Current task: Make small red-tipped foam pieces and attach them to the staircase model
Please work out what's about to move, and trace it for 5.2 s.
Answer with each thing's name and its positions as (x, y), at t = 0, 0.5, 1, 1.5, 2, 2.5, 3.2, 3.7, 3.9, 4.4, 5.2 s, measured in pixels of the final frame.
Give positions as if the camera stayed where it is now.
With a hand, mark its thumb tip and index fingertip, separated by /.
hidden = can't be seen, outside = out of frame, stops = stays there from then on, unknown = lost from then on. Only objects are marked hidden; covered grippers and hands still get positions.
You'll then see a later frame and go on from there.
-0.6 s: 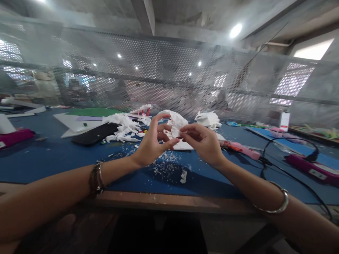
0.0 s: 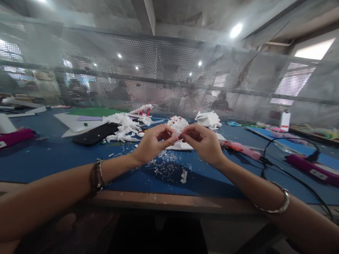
thin white sheet strip: (176, 133) (177, 141) (174, 148) (180, 149) (189, 157) (187, 159) (189, 159) (186, 159) (188, 159) (187, 158) (181, 159)
right hand: (181, 137)/(182, 136) (182, 137)/(185, 136) (179, 137)/(180, 135) (180, 137)/(177, 132) (178, 137)/(181, 140) (180, 141)/(175, 139) (179, 141)/(177, 139) (180, 141)/(176, 140) (179, 140)/(178, 141) (179, 139)/(182, 139) (180, 138)/(182, 137)

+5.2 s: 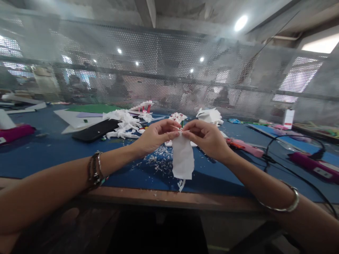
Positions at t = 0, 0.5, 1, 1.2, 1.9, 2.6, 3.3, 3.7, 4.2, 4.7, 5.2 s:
thin white sheet strip: (183, 156) (180, 154) (183, 154) (183, 155) (189, 151) (190, 150) (189, 150) (187, 152) stops
left hand: (181, 135)/(180, 131) (181, 132)/(178, 131) (182, 136)/(181, 135) (183, 136)/(181, 135) (180, 135)/(179, 137) (179, 135)/(180, 137) (179, 136)/(181, 139) (183, 137)/(181, 140) (180, 135)/(180, 135) (179, 136)/(180, 137) (181, 135)/(176, 134)

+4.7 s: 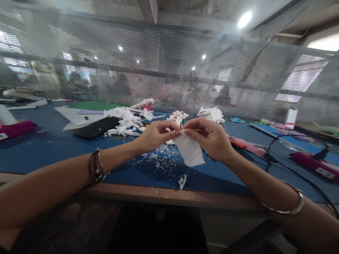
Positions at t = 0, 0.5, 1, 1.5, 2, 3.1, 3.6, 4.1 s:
left hand: (181, 135)/(181, 135) (183, 133)/(178, 132) (186, 132)/(188, 131) (184, 130)/(182, 131) (182, 132)/(183, 134) (185, 135)/(182, 135) (181, 132)/(180, 134) (183, 131)/(181, 128)
right hand: (185, 131)/(184, 129) (184, 130)/(185, 131) (187, 129)/(188, 131) (182, 137)/(179, 130) (185, 134)/(181, 134) (184, 131)/(184, 133) stops

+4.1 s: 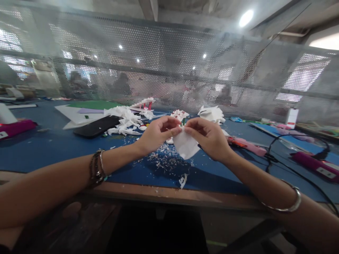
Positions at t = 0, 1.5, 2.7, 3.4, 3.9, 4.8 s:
thin white sheet strip: (185, 144) (186, 144) (180, 132) (180, 139) (183, 143) (185, 140)
left hand: (184, 130)/(181, 127) (184, 134)/(188, 132) (175, 120)/(174, 123) (177, 126)/(175, 128) (181, 129)/(179, 133) (181, 134)/(181, 135)
right hand: (185, 130)/(185, 131) (188, 132)/(191, 136) (180, 139)/(181, 150) (178, 138)/(180, 127) (183, 135)/(176, 132) (183, 132)/(185, 134)

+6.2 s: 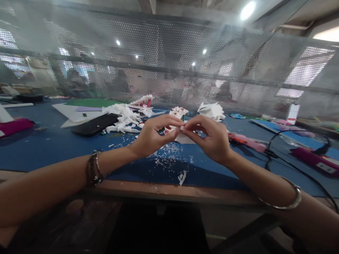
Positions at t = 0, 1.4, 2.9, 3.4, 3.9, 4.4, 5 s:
thin white sheet strip: (184, 136) (186, 142) (184, 142) (185, 143) (185, 144) (185, 144) (187, 146)
left hand: (181, 131)/(184, 129) (183, 133)/(181, 135) (183, 133)/(181, 136) (183, 136)/(181, 139) (181, 137)/(181, 139) (183, 137)/(180, 141) (183, 139)/(182, 142)
right hand: (183, 132)/(185, 132) (183, 132)/(183, 133) (185, 136)/(179, 136) (184, 137)/(181, 137) (185, 139)/(181, 142) (183, 139)/(182, 140) (183, 139)/(184, 140)

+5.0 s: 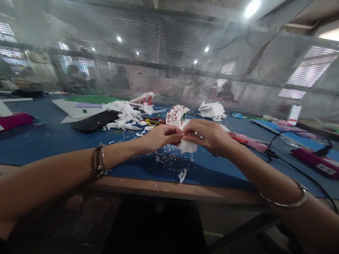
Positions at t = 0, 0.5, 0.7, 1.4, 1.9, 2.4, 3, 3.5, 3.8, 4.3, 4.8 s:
thin white sheet strip: (188, 144) (188, 144) (188, 143) (185, 139) (183, 132) (182, 131) (184, 132) (182, 133) (182, 134) stops
left hand: (183, 138)/(183, 141) (185, 137)/(183, 139) (183, 137)/(184, 139) (185, 135)/(184, 133) (182, 128)/(185, 128) (184, 129)/(183, 130) (185, 131)/(186, 129) (184, 126)/(181, 130) (183, 127)/(180, 131) (184, 129)/(182, 132) (184, 129)/(186, 131)
right hand: (184, 137)/(185, 139) (184, 135)/(187, 138) (184, 134)/(188, 137) (183, 131)/(189, 134) (184, 130)/(187, 130) (185, 134)/(187, 136) (185, 132)/(189, 132) (189, 135)/(181, 130) (188, 131)/(181, 132) (190, 131)/(184, 133) (186, 133)/(181, 133)

